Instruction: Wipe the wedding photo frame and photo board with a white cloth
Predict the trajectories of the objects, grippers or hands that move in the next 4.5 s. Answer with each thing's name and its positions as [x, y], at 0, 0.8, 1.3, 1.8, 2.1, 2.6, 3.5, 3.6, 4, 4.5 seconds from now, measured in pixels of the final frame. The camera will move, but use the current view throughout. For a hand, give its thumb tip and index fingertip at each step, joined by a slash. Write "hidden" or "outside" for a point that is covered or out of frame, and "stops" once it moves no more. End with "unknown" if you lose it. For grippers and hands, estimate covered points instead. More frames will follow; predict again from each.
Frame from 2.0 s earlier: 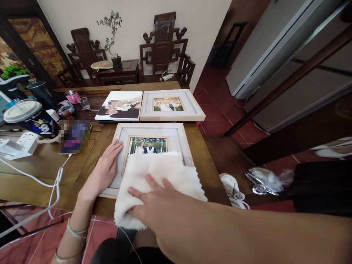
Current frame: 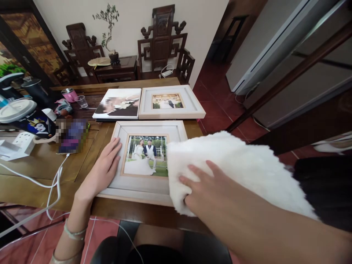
white fluffy cloth: [228, 176] [139, 126] [192, 123] [207, 175] [189, 127] [201, 187] [183, 187] [182, 189] [167, 121] [167, 187]
right hand: [189, 200]/[183, 208] [135, 142]/[127, 143] [193, 136]/[178, 144] [209, 200]/[201, 209] [193, 145]/[172, 145] [199, 232]/[184, 223] [163, 224]/[152, 214] [159, 227]/[148, 214] [171, 146]/[145, 136] [152, 225]/[140, 214]

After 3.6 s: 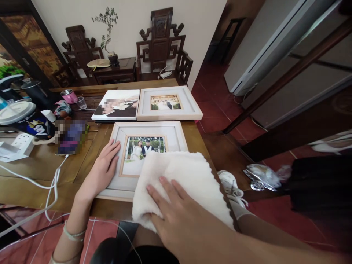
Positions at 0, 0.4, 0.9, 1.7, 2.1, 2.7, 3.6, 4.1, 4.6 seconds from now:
white fluffy cloth: [179, 189] [165, 122] [165, 187] [163, 167] [151, 150] [140, 151] [153, 175] [203, 142] [170, 165]
left hand: [119, 157]/[123, 145] [119, 157]/[124, 145] [119, 157]/[124, 144] [118, 157]/[124, 145] [118, 157]/[124, 145] [113, 156]/[115, 137] [120, 156]/[125, 145] stops
right hand: [156, 227]/[146, 214] [169, 146]/[144, 137] [150, 225]/[138, 214] [163, 206]/[135, 192] [152, 177]/[128, 169] [131, 177]/[123, 176] [151, 213]/[140, 209] [193, 166]/[176, 165] [160, 191]/[142, 182]

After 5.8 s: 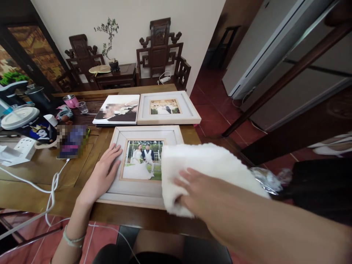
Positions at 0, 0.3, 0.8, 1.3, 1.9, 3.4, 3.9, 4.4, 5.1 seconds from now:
white fluffy cloth: [190, 161] [196, 159] [202, 173] [184, 139] [190, 176] [184, 170] [189, 174] [143, 189] [129, 144]
left hand: [121, 161]/[125, 151] [121, 162]/[125, 151] [121, 162]/[124, 151] [121, 165]/[124, 153] [121, 165]/[122, 153] [121, 161]/[123, 150] [120, 166]/[122, 154] [110, 165]/[118, 152] [100, 161]/[100, 142]

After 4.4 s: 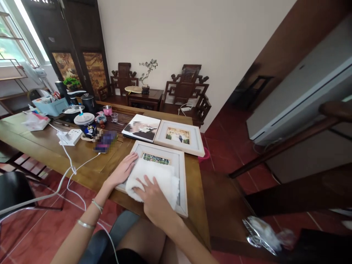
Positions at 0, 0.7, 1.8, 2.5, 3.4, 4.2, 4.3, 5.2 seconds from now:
white fluffy cloth: [153, 183] [150, 154] [180, 186] [177, 156] [187, 177] [185, 175] [185, 188] [176, 192]
left hand: [135, 163]/[141, 157] [131, 158]/[132, 146] [134, 159]/[140, 153] [133, 159]/[142, 153] stops
right hand: [151, 202]/[133, 189] [141, 165]/[134, 161] [186, 208]/[167, 205] [183, 178]/[161, 166] [183, 193]/[169, 184] [183, 191]/[167, 180] [185, 206]/[165, 194] [173, 210]/[154, 197]

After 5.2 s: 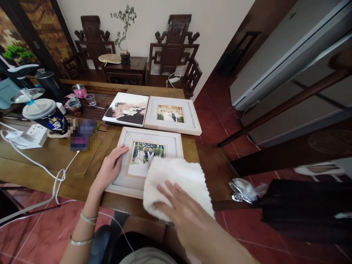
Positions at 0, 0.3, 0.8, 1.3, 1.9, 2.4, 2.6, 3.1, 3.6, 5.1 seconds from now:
white fluffy cloth: [177, 190] [171, 162] [171, 182] [165, 141] [156, 191] [143, 149] [142, 172] [150, 179] [195, 187] [197, 177]
left hand: [122, 157]/[130, 150] [122, 157]/[131, 150] [122, 157]/[130, 150] [122, 158]/[131, 151] [124, 157]/[129, 145] [115, 156]/[116, 137] [117, 156]/[124, 141] [124, 155]/[130, 147] stops
right hand: [175, 213]/[152, 200] [170, 183]/[151, 170] [170, 199]/[146, 187] [162, 158]/[144, 148] [162, 216]/[133, 213] [129, 168]/[120, 159] [136, 200]/[123, 188] [137, 205]/[127, 197] [192, 212]/[170, 207] [199, 202]/[170, 193]

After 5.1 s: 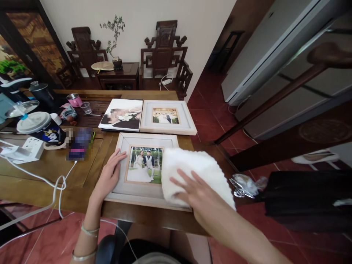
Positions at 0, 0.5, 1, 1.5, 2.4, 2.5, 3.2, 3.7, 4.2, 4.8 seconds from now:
white fluffy cloth: [195, 179] [180, 142] [190, 205] [173, 150] [166, 157] [167, 176] [152, 145] [150, 170] [140, 166] [165, 187]
left hand: [120, 164]/[128, 156] [121, 165]/[129, 156] [121, 164]/[128, 156] [120, 164]/[128, 156] [122, 164]/[129, 155] [121, 164]/[128, 155] [122, 164]/[128, 153] [121, 163]/[127, 153] [113, 163]/[118, 147] [123, 164]/[129, 154]
right hand: [199, 204]/[170, 197] [180, 161]/[161, 152] [198, 234]/[161, 222] [169, 170]/[154, 161] [155, 178]/[143, 168] [158, 202]/[142, 190] [143, 166]/[132, 160] [151, 190]/[129, 186] [128, 191]/[119, 182] [155, 217]/[141, 209]

